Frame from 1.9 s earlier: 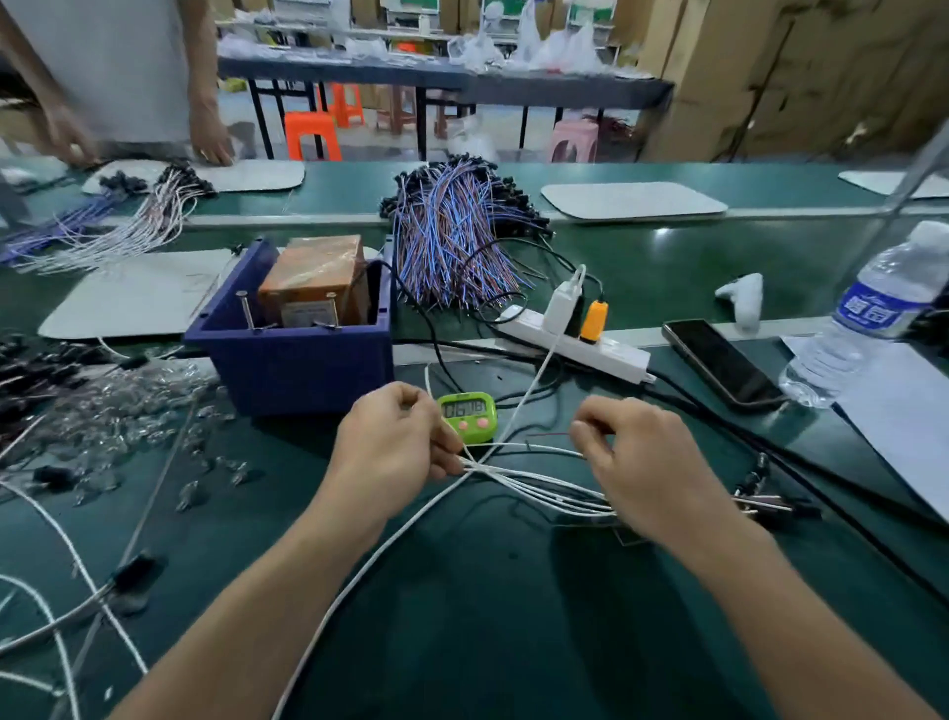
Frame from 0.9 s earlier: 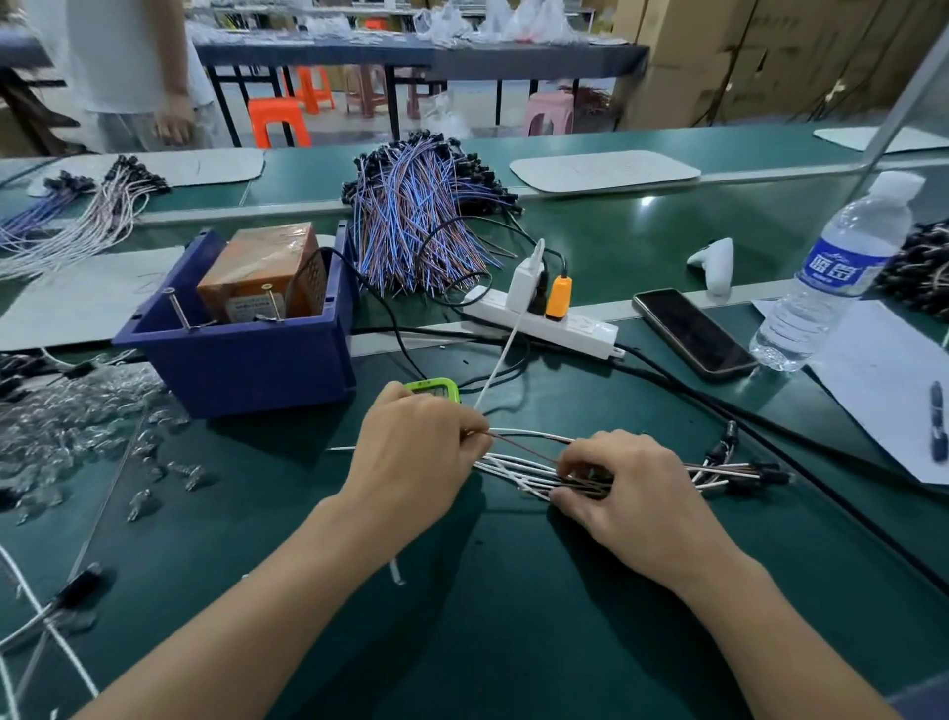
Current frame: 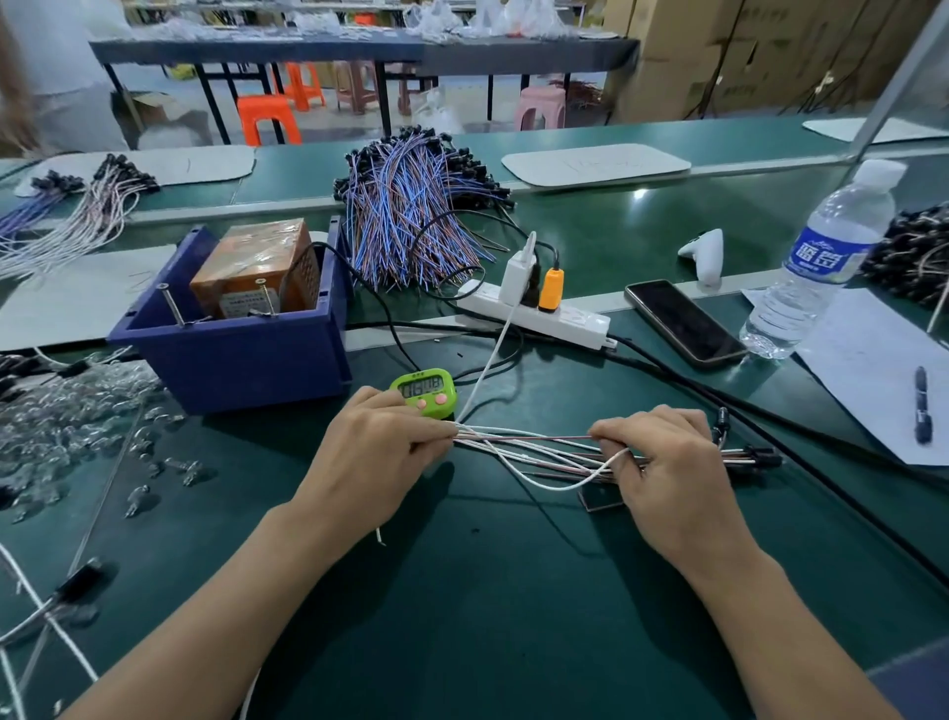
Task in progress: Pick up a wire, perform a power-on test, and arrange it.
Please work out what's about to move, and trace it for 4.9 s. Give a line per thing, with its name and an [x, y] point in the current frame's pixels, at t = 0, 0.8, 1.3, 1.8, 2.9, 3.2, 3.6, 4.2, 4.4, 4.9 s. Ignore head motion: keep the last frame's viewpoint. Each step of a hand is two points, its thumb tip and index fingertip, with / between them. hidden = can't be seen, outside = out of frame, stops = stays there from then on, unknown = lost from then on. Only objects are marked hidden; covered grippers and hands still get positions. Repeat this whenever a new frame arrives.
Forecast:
white and brown wire with black lamp socket: hidden hidden hidden hidden [294, 455] [336, 468] [327, 416] [324, 381] [294, 429] [364, 472]
small bundle of white and brown wires: [564, 454] [559, 458] [493, 464] stops
left hand: [446, 445]/[454, 431] [536, 440]/[534, 438] [196, 437]/[201, 412] outside [91, 467]/[94, 466] [221, 447]/[240, 438] [188, 463]/[180, 447] [190, 460]/[174, 459] [106, 418]/[113, 417] [123, 414]/[133, 416]
right hand: [605, 443]/[591, 440] [590, 463]/[577, 452] [332, 481]/[286, 458] outside [368, 475]/[336, 492] [284, 484]/[251, 474] [314, 417]/[287, 436] [305, 433]/[298, 371] [276, 432]/[273, 443] [401, 415]/[412, 434]

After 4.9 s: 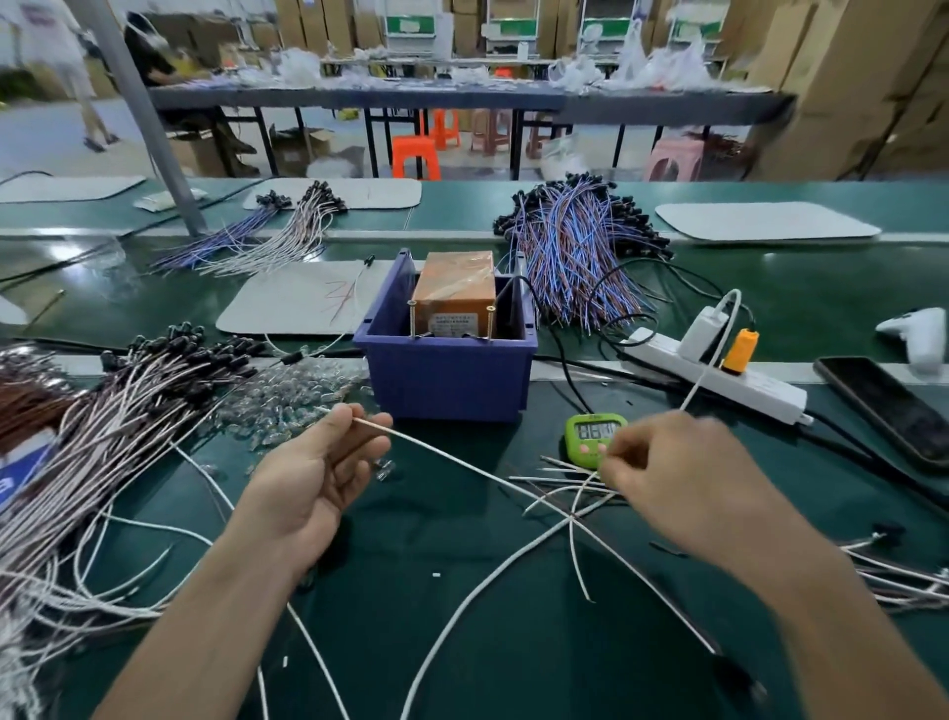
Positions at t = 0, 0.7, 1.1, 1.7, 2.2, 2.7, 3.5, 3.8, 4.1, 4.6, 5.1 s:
white and brown wire with black lamp socket: [556, 508] [519, 488] [510, 450] [504, 437] [505, 440] [505, 440] [532, 495] [658, 518] [694, 495] [674, 523] [664, 534]
left hand: [350, 407]/[360, 411] [403, 413]/[411, 414] [397, 372]/[407, 388] [395, 367]/[406, 384] [409, 368]/[419, 372] [410, 367]/[421, 370] [449, 406]/[458, 418] [533, 440]/[537, 437] [565, 466]/[576, 467] [533, 460]/[530, 454] [504, 458]/[521, 435]
right hand: [598, 457]/[609, 479] [553, 435]/[542, 433] [533, 357]/[536, 374] [519, 335]/[525, 348] [521, 332]/[526, 348] [518, 325]/[523, 342] [538, 391]/[551, 408] [693, 450]/[697, 473] [756, 515]/[733, 516] [769, 544]/[744, 511] [793, 541]/[775, 533]

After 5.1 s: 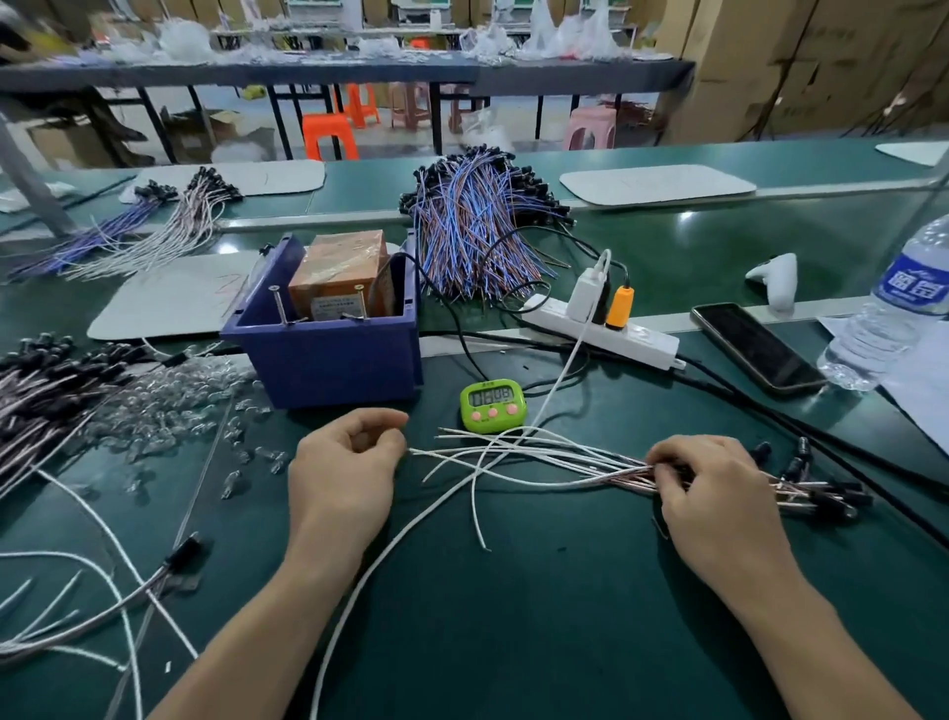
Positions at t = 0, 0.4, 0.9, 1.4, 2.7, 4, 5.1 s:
white and brown wire with black lamp socket: hidden hidden hidden outside [343, 493] [466, 490] [468, 502]
left hand: [395, 434]/[407, 409] [188, 389]/[194, 367] outside outside [53, 446]/[75, 432] [277, 491]/[267, 468] [284, 479]/[293, 465]
right hand: [662, 473]/[645, 468] [458, 440]/[433, 419] [97, 495]/[73, 495] [53, 423]/[6, 437] [507, 527]/[461, 514] [308, 485]/[311, 501] [309, 484]/[306, 505]

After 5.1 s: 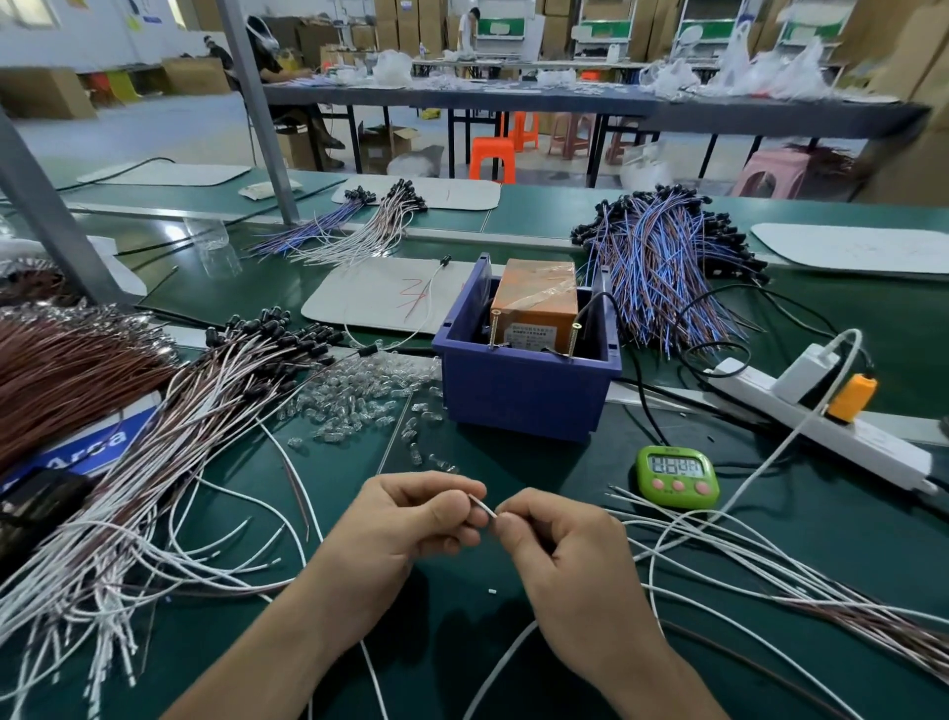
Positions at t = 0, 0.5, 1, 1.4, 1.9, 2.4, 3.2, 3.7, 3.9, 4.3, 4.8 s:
white and brown wire with black lamp socket: [682, 600] [760, 637] [832, 679] [835, 671] [803, 639] [803, 641] [838, 629] [858, 622] [816, 651] stops
white and brown wire with black lamp socket: hidden hidden hidden hidden [680, 555] [626, 535] [501, 599] [504, 589] [495, 590] [464, 532] [478, 555]
left hand: [485, 508]/[484, 492] [512, 529]/[519, 498] [582, 560]/[594, 537] [576, 526]/[576, 526] [510, 463]/[516, 459] [476, 429]/[486, 441] [409, 377]/[433, 376] [390, 393]/[410, 386] [393, 399]/[413, 393] [345, 396]/[358, 389] [356, 393]/[369, 389]
right hand: [498, 516]/[491, 537] [560, 469]/[543, 492] [613, 440]/[604, 464] [608, 454]/[601, 483] [574, 479]/[566, 494] [610, 441]/[594, 445] [657, 381]/[635, 402] [660, 480]/[638, 475] [698, 520]/[662, 492] [736, 692]/[746, 686] [606, 573]/[585, 559]

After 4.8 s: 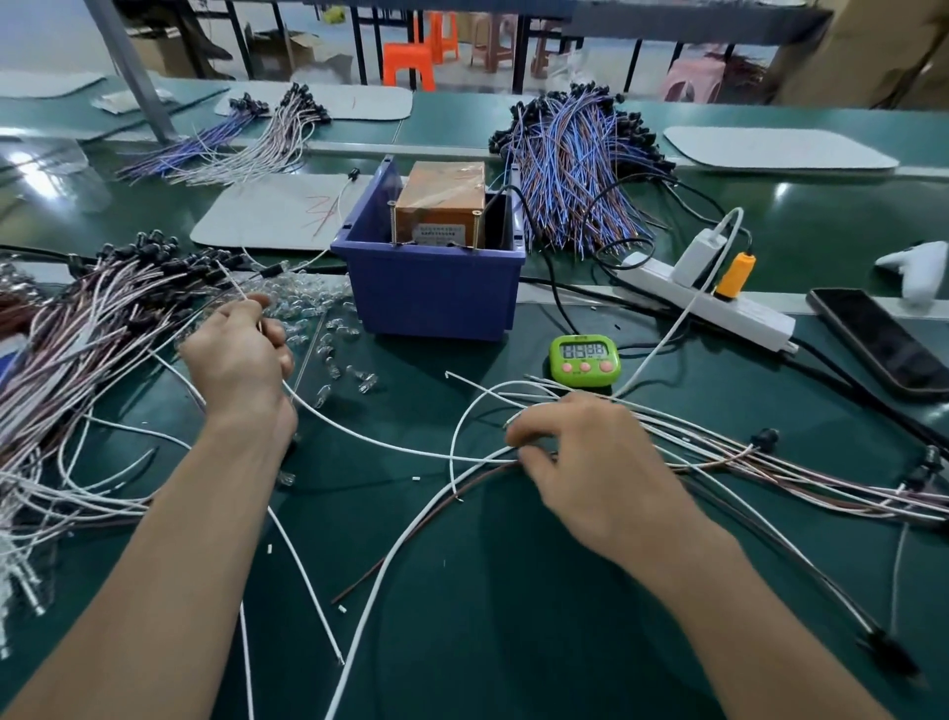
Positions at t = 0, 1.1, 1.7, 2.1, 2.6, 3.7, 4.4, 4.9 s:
white and brown wire with black lamp socket: [400, 448] [431, 468] [412, 474] [434, 469] [439, 495] [458, 504] [462, 412] [478, 405]
left hand: [257, 309]/[268, 302] [336, 309]/[348, 313] [316, 302]/[332, 309] [318, 302]/[330, 314] [358, 309]/[367, 319] [336, 314]/[386, 317] [352, 260]/[375, 318] [389, 256]/[400, 318]
right hand: [518, 444]/[499, 436] [523, 440]/[529, 444] [407, 566]/[384, 514] [444, 519]/[425, 524] [461, 354]/[450, 358] [498, 324]/[492, 338] [509, 236]/[504, 238] [508, 239]/[505, 241]

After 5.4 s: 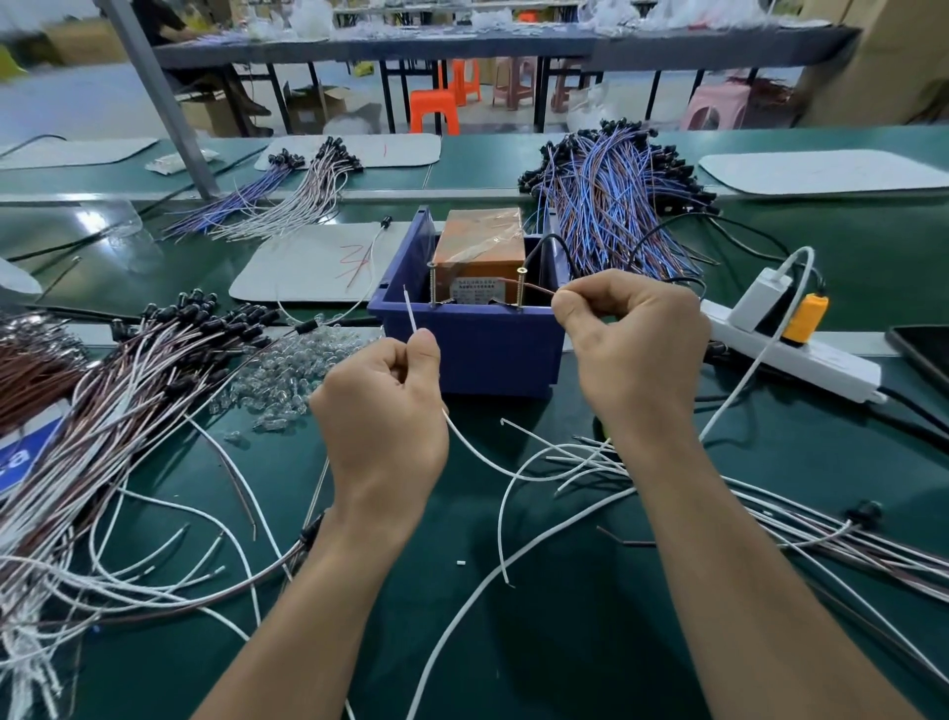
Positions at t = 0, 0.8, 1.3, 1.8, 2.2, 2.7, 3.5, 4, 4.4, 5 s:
white and brown wire with black lamp socket: [526, 477] [527, 484] [528, 487] [533, 490] [534, 492] [512, 555] [715, 507] [725, 513] [745, 505] [820, 519]
left hand: [421, 325]/[424, 392] [424, 324]/[432, 388] [427, 323]/[438, 391] [437, 326]/[447, 392] [446, 327]/[453, 394] [367, 308]/[413, 358] [556, 409]/[548, 452] [691, 533]/[716, 465] [754, 516]/[772, 478] [722, 501]/[737, 498]
right hand: [557, 288]/[557, 296] [552, 295]/[555, 297] [553, 294]/[554, 303] [552, 293]/[551, 304] [553, 294]/[552, 303] [468, 465]/[495, 510] [862, 613]/[837, 589] [857, 563]/[836, 565] [798, 585]/[795, 484] outside/[926, 509]

